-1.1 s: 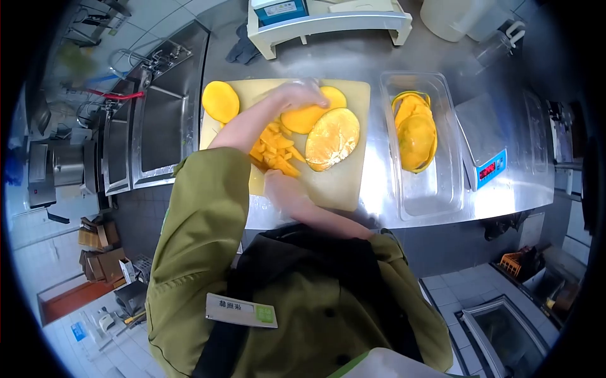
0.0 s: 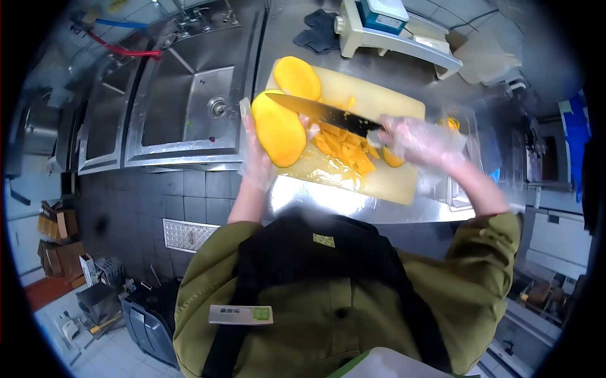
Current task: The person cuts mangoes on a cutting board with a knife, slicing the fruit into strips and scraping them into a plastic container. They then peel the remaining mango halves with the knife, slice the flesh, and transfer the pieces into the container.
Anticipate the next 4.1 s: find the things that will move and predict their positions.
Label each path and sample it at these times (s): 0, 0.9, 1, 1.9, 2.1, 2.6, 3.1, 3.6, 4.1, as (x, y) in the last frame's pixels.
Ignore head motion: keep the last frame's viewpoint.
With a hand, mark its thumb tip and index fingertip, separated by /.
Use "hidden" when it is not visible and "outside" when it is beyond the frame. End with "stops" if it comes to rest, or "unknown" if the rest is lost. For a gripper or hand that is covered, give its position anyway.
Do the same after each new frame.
black-handled chef's knife: (333, 115) (354, 112) (361, 131) (361, 110) (362, 138) (349, 133) (314, 153) (328, 166) (328, 166)
long mango half: (278, 129) (294, 100) (293, 95) (286, 91) (285, 88) (282, 93) (269, 102) (308, 125) (307, 121)
left hand: (249, 114)/(285, 98) (276, 78)/(290, 70) (279, 74)/(295, 65) (276, 84)/(282, 75) (272, 77)/(281, 70) (265, 78)/(271, 71) (257, 100)/(251, 85) (279, 107)/(279, 106) (283, 109)/(301, 101)
right hand: (382, 134)/(389, 130) (400, 143)/(408, 136) (398, 155)/(408, 148) (406, 148)/(415, 150) (406, 162)/(418, 163) (394, 164)/(402, 161) (330, 169)/(323, 148) (323, 120)/(315, 115) (331, 115)/(314, 106)

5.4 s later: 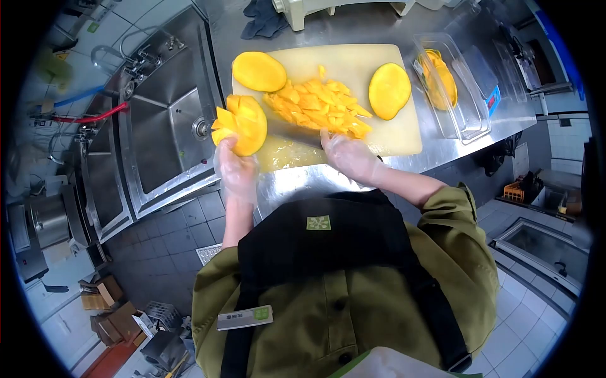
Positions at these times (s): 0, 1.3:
black-handled chef's knife: (311, 139) (295, 111)
long mango half: (241, 125) (301, 119)
left hand: (238, 142)/(231, 131) (325, 129)/(316, 121)
right hand: (330, 152)/(336, 143) (352, 127)/(347, 117)

